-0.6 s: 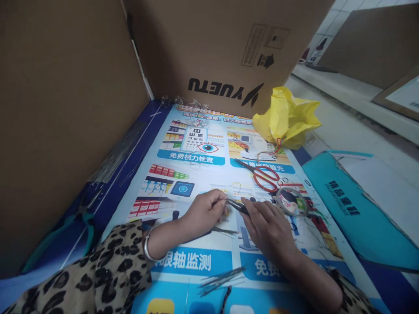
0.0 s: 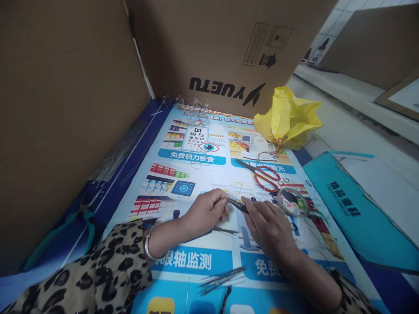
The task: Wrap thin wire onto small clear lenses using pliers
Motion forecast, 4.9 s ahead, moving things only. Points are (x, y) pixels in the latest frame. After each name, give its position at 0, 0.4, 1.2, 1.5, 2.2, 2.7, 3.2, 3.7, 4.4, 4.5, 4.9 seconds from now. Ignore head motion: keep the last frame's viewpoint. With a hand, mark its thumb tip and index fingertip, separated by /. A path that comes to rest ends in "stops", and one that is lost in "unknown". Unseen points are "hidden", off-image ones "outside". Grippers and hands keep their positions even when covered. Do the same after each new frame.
small black and yellow pliers: (242, 206) (243, 205) (243, 206) (249, 217) (250, 208) (250, 209) (250, 214) (257, 211) (249, 216) stops
small clear lens with thin wire: (227, 208) (227, 207) (227, 207) (227, 201) (232, 209) (232, 210) (233, 215) (235, 215) (233, 222) stops
left hand: (226, 201)/(228, 209) (227, 201)/(229, 210) (225, 203)/(226, 209) (224, 198)/(225, 205) (228, 207)/(231, 215) (227, 207)/(228, 216) (228, 214)/(232, 220) (232, 215)/(231, 222) (235, 220)/(231, 228) stops
right hand: (246, 213)/(242, 199) (250, 212)/(243, 196) (250, 212)/(244, 195) (254, 216)/(247, 200) (258, 210)/(249, 198) (261, 212)/(249, 199) (265, 217)/(249, 204) (266, 213)/(254, 202) (255, 217)/(243, 206) stops

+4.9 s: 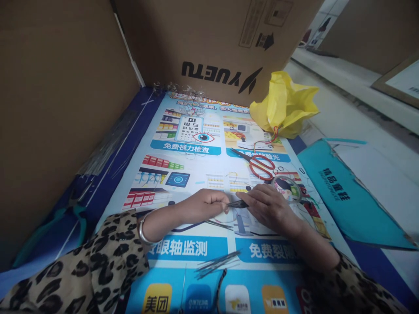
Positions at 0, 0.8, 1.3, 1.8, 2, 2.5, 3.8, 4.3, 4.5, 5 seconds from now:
small clear lens with thin wire: (227, 209) (225, 203) (226, 199) (226, 200) (226, 200) (226, 200) (223, 197) (225, 196) (228, 201) (225, 195)
left hand: (228, 207)/(226, 215) (229, 200)/(225, 208) (228, 197)/(227, 205) (226, 197)/(225, 207) (226, 198)/(225, 207) (227, 196)/(225, 207) (225, 195)/(219, 205) (226, 193)/(222, 203) (227, 192)/(223, 202) (226, 191)/(225, 199)
right hand: (248, 204)/(236, 196) (243, 203)/(233, 195) (244, 202)/(236, 193) (244, 203)/(235, 194) (244, 202)/(236, 194) (243, 203)/(235, 195) (240, 200)/(233, 197) stops

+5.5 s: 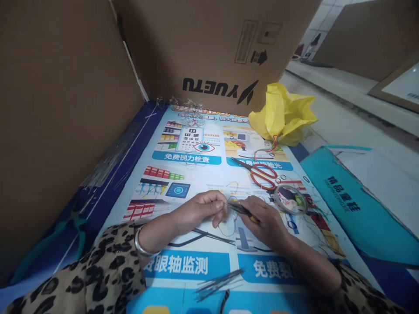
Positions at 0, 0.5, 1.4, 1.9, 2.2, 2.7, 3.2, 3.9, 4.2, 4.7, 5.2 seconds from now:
small clear lens with thin wire: (225, 210) (227, 212) (225, 210) (225, 210) (224, 210) (225, 215) (225, 215) (224, 215) (223, 217) (222, 219) (221, 220)
left hand: (224, 204)/(225, 211) (226, 207)/(225, 216) (227, 205)/(226, 213) (227, 203)/(226, 211) (226, 205)/(224, 213) (226, 208)/(226, 217) (228, 209)/(225, 217) (227, 206)/(226, 211) (229, 210)/(226, 208) stops

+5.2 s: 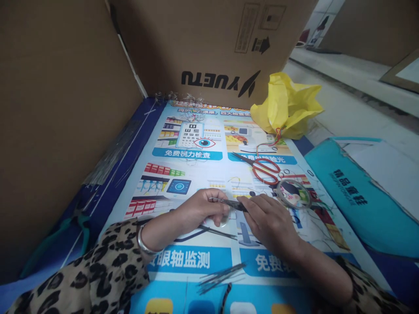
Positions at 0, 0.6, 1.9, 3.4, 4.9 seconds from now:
small clear lens with thin wire: (222, 215) (220, 210) (226, 207) (227, 209) (225, 200)
left hand: (232, 209)/(228, 206) (228, 214)/(224, 213) (224, 198)/(225, 202) (228, 205)/(229, 212) (229, 202)/(223, 210)

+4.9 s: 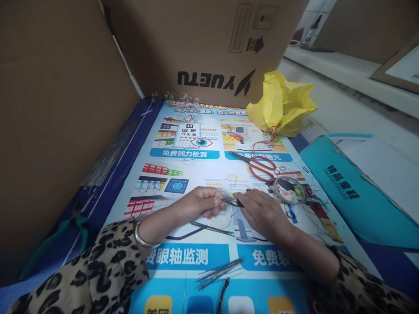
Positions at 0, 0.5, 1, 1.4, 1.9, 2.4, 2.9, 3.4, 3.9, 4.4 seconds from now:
small black and yellow pliers: (237, 202) (238, 203) (244, 196) (242, 196) (241, 198) stops
left hand: (226, 199)/(220, 207) (225, 198)/(221, 206) (215, 181)/(214, 190) (216, 182)/(214, 190) (224, 189)/(223, 192) (224, 189)/(221, 195) (220, 193)/(221, 195) (217, 195)/(218, 198) (218, 196)/(218, 200) (219, 200)/(219, 206)

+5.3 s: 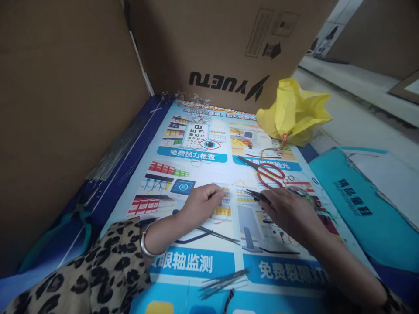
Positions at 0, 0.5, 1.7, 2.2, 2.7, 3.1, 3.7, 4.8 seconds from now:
small black and yellow pliers: (261, 197) (258, 194) (251, 200) (250, 192) (253, 194) (251, 194) (243, 200) (251, 199)
small clear lens with thin wire: (225, 196) (225, 196) (222, 195) (225, 198) (219, 194) (225, 200) (224, 201) (229, 206)
left hand: (225, 193)/(222, 204) (225, 193)/(221, 201) (220, 183)/(219, 192) (224, 187)/(225, 197) (206, 171)/(216, 181) (218, 180)/(226, 191) (220, 182)/(230, 195) (230, 198)/(227, 205)
right hand: (262, 201)/(264, 199) (267, 197)/(264, 198) (246, 203)/(243, 194) (244, 195)/(239, 188) (248, 198)/(244, 187) (251, 198)/(246, 185) (251, 202)/(242, 190) (250, 200)/(243, 191)

